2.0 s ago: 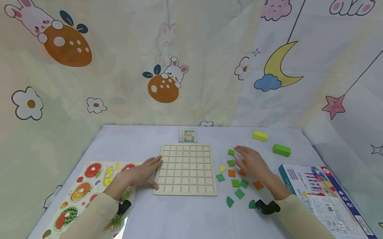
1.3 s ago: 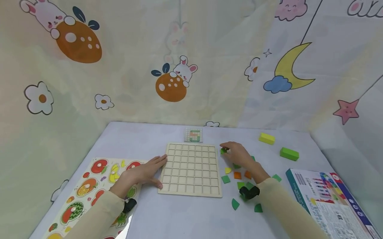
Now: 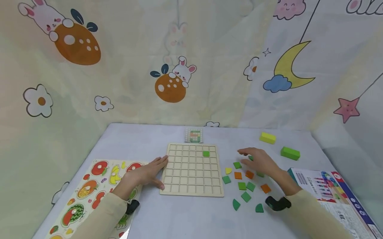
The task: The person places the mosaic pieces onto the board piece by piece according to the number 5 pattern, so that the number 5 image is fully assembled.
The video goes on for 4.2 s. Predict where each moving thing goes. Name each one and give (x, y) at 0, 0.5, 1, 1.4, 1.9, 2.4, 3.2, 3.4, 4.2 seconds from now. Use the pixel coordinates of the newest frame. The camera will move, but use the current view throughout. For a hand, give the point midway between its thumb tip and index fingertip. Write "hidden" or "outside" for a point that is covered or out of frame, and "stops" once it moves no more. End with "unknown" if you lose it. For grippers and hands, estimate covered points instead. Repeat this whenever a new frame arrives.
light green square tile: (260, 175) (260, 173) (231, 159) (199, 153) stops
light green square tile: (237, 165) (237, 165) (237, 165) (237, 165) (237, 165) (237, 165) (213, 154) (198, 152) (192, 153)
right hand: (241, 157) (262, 174) (233, 158) (200, 152) (200, 152) (236, 158) (213, 153) (197, 150) (195, 151)

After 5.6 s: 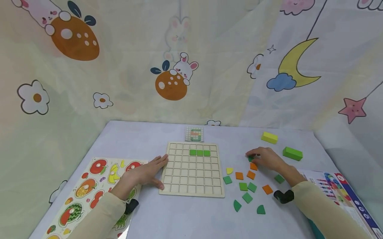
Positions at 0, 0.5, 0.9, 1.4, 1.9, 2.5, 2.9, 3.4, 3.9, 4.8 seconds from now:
dark green quarter-circle tile: (251, 158) (217, 149) (185, 151) stops
orange square tile: (254, 166) (254, 166) (254, 166) (254, 166) (254, 166) (254, 166) (236, 158) (188, 156) (185, 157) (185, 158)
right hand: (251, 159) (217, 149) (185, 151) (184, 151) (214, 152) (254, 166) (236, 157) (186, 157) (183, 158) (246, 166)

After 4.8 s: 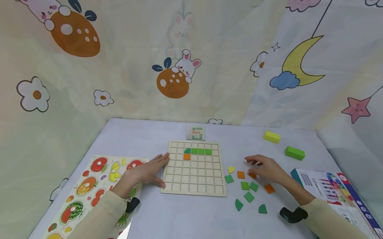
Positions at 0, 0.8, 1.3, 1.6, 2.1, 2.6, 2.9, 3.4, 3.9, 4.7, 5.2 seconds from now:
orange square tile: (253, 175) (242, 165) (189, 162) stops
orange square tile: (241, 175) (241, 175) (241, 175) (241, 175) (241, 175) (241, 175) (241, 174) (214, 164) (194, 163) stops
right hand: (248, 165) (240, 164) (186, 162) (184, 163) (188, 164) (236, 169) (242, 175) (213, 165) (193, 163) (216, 165) (270, 190)

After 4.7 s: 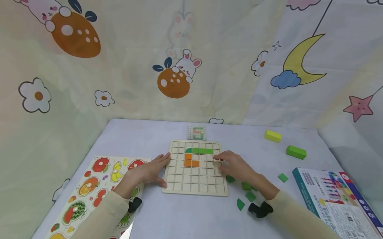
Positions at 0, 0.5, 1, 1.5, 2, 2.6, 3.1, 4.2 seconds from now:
orange square tile: (271, 188) (272, 187) (267, 182) (212, 165) (203, 163) stops
yellow quarter-circle tile: (233, 169) (233, 169) (233, 169) (233, 169) (233, 169) (233, 169) (231, 168) (210, 164)
right hand: (218, 165) (271, 189) (267, 181) (212, 166) (202, 163) (228, 160) (230, 167) (208, 163)

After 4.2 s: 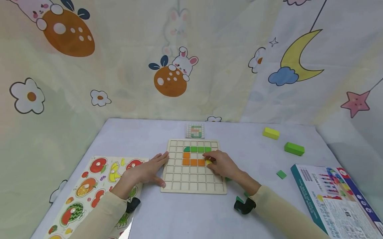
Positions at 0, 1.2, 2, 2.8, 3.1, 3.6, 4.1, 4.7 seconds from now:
green square tile: (228, 179) (231, 176) (209, 170) stops
green square tile: (254, 183) (254, 183) (254, 183) (254, 183) (254, 181) (232, 172) (210, 176) (210, 177)
right hand: (206, 162) (232, 176) (210, 170) (251, 173) (252, 180) (230, 172) (206, 177) (208, 178)

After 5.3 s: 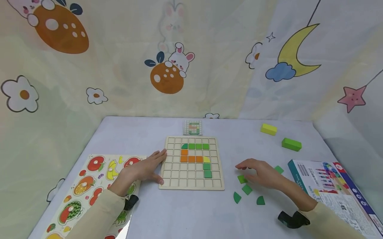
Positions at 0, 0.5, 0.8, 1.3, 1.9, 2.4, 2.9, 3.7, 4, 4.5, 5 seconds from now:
dark green quarter-circle tile: (260, 200) (260, 200) (260, 200) (259, 195) (240, 181) (208, 182) stops
green square tile: (279, 169) (279, 169) (279, 169) (279, 169) (279, 169) (279, 169) (279, 169) (279, 169) (279, 169) (279, 168) (252, 165)
right hand: (242, 173) (245, 181) (251, 186) (256, 196) (240, 180) (207, 180) (206, 181) (239, 167) (273, 165) (276, 169) (249, 164)

